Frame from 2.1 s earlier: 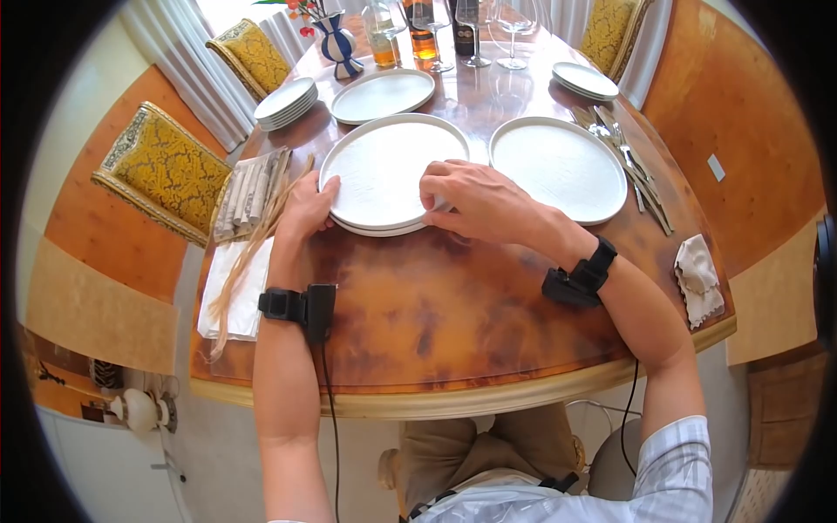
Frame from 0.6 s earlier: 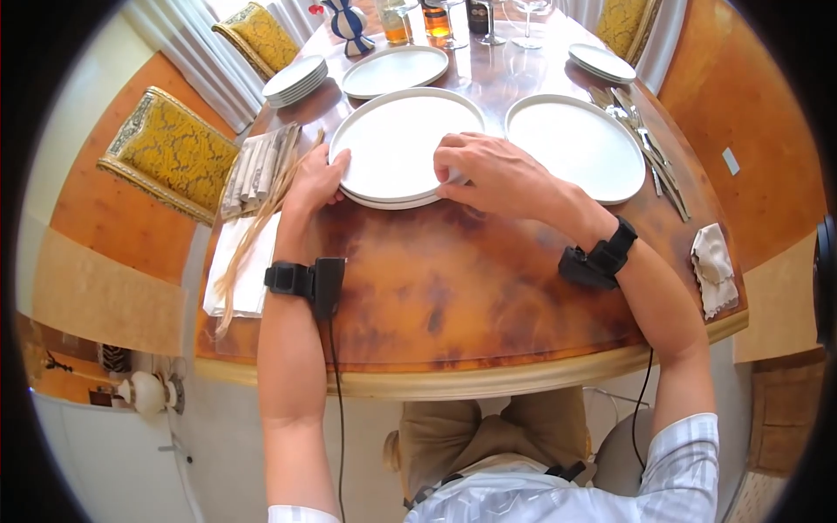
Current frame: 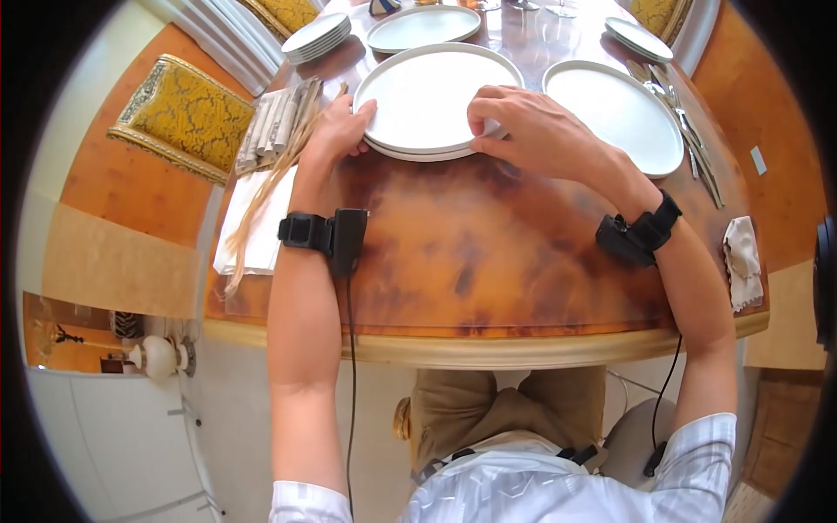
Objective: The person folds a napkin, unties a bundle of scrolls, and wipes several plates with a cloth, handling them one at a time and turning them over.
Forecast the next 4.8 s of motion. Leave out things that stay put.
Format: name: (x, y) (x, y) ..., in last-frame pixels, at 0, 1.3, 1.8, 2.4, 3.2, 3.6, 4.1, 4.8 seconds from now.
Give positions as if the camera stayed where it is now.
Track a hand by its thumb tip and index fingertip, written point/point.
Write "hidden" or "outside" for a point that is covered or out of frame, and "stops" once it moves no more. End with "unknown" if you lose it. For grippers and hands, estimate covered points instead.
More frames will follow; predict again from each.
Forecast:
left hand: (376, 99)/(367, 116) (377, 101)/(366, 113) (377, 101)/(368, 113) (377, 100)/(367, 113) (376, 103)/(367, 113) (365, 105)/(361, 109) (362, 109)/(362, 111) (355, 110)/(352, 116)

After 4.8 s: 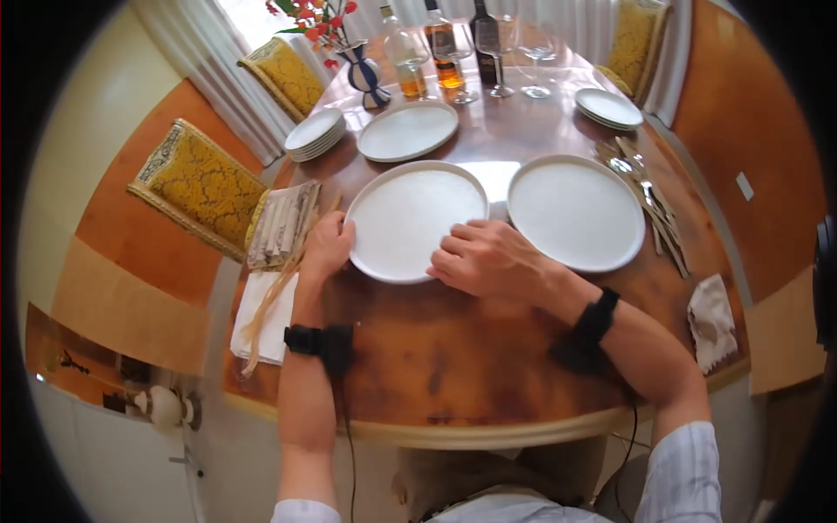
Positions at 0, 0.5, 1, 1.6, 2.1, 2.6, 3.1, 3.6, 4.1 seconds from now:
large white plate: (575, 212) (577, 207) (591, 210) (442, 223) (427, 224) (429, 233) (430, 254) (433, 256) (438, 257)
left hand: (348, 223)/(346, 225) (358, 227)/(357, 238) (362, 227)/(358, 243) (347, 205)/(360, 236) (361, 217)/(365, 233) (367, 231)/(364, 256) (367, 236)/(367, 255) (371, 232)/(371, 254) (362, 210)/(361, 220)
right hand: (440, 267)/(458, 264) (630, 239)/(647, 240) (645, 239)/(645, 255) (504, 224)/(509, 242) (478, 224)/(492, 203) (496, 209)/(497, 216) (504, 240)/(521, 268) (503, 240)/(524, 268) (507, 179)/(517, 190)

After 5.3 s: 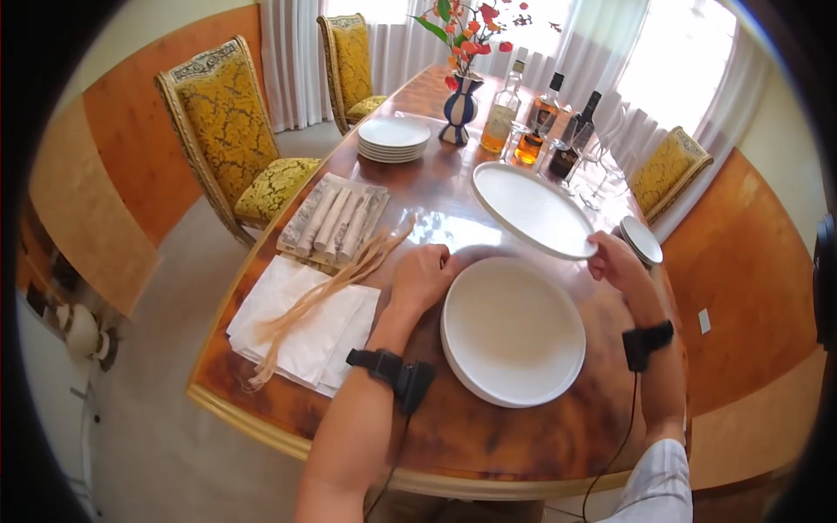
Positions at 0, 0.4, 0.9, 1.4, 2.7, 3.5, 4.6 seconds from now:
large white plate: (534, 211) (523, 337) (514, 326) (461, 311) (461, 303) stops
left hand: (458, 256)/(446, 262) (463, 244)/(458, 270) (475, 265)/(469, 282) (433, 261)/(432, 261) (429, 255)/(414, 240) (432, 253)/(418, 244) (424, 256)/(410, 243)
right hand: (589, 236)/(589, 247) (595, 325)/(586, 336) (586, 327)/(573, 330) (558, 370)/(553, 331) (551, 367)/(546, 336) (550, 374)/(565, 321) (549, 390)/(562, 317)

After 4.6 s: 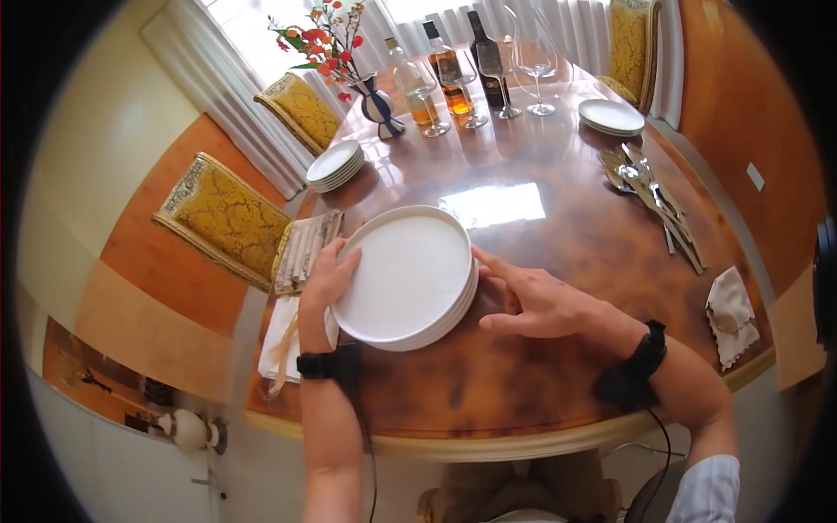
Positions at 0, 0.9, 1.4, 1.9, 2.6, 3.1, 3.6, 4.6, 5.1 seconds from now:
right hand: (489, 325)/(480, 243) (496, 318)/(477, 245) (495, 317)/(477, 246) (498, 314)/(478, 249) (495, 311)/(480, 269) (496, 312)/(481, 271) (495, 312)/(482, 273) (496, 311)/(478, 270) (497, 313)/(485, 274)

